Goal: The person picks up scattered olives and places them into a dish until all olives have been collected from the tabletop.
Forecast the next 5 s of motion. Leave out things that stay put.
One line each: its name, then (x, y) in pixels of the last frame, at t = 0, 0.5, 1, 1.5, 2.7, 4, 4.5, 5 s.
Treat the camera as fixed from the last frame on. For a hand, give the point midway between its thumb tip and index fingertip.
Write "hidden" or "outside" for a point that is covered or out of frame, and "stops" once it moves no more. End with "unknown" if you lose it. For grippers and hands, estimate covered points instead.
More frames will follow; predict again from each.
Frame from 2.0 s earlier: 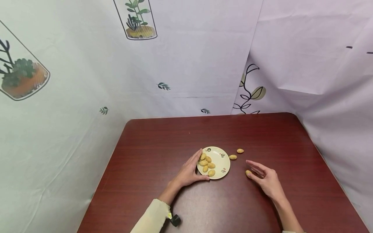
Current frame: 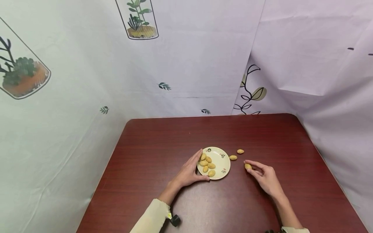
yellow olive: (248, 167) (243, 156) (232, 152) (221, 152) (210, 155) stops
right hand: (245, 167) (240, 157) (230, 152) (218, 152) (208, 155) (219, 151) (231, 150) (247, 157)

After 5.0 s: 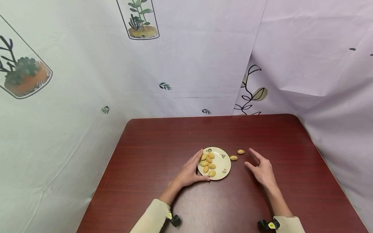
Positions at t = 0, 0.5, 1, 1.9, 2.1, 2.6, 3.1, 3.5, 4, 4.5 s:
yellow olive: (258, 170) (258, 170) (258, 169) (257, 166) (256, 165) (252, 162) (244, 157) (228, 166) (218, 168) (217, 168)
right hand: (247, 157) (252, 167) (254, 167) (254, 163) (253, 162) (249, 160) (240, 157) (231, 156) (222, 160) (214, 167)

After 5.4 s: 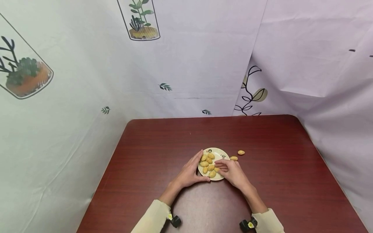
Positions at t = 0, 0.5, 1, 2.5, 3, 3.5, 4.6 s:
yellow olive: (234, 159) (234, 159) (234, 159) (233, 159) (233, 158) (234, 157) (226, 155)
right hand: (214, 169) (217, 166) (232, 155) (232, 159) (233, 159) (234, 158) (226, 156)

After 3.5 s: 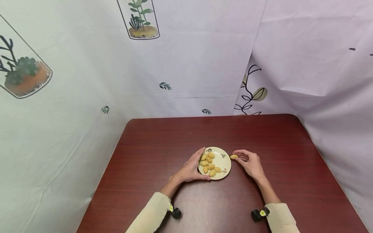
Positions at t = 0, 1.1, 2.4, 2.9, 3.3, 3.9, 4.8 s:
yellow olive: (234, 157) (226, 154) (215, 162) stops
right hand: (233, 157) (226, 155) (214, 163) (213, 163) (214, 162) (219, 158) (238, 149)

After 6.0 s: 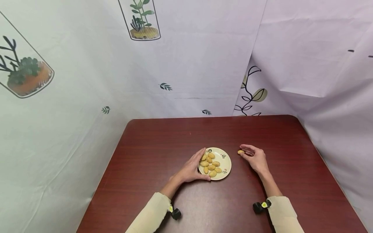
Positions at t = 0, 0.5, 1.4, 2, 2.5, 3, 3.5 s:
yellow olive: (241, 152) (241, 152) (242, 151) (237, 148) (230, 147) (222, 152) (218, 157)
right hand: (240, 151) (239, 151) (240, 151) (236, 149) (227, 147) (219, 153) (215, 158)

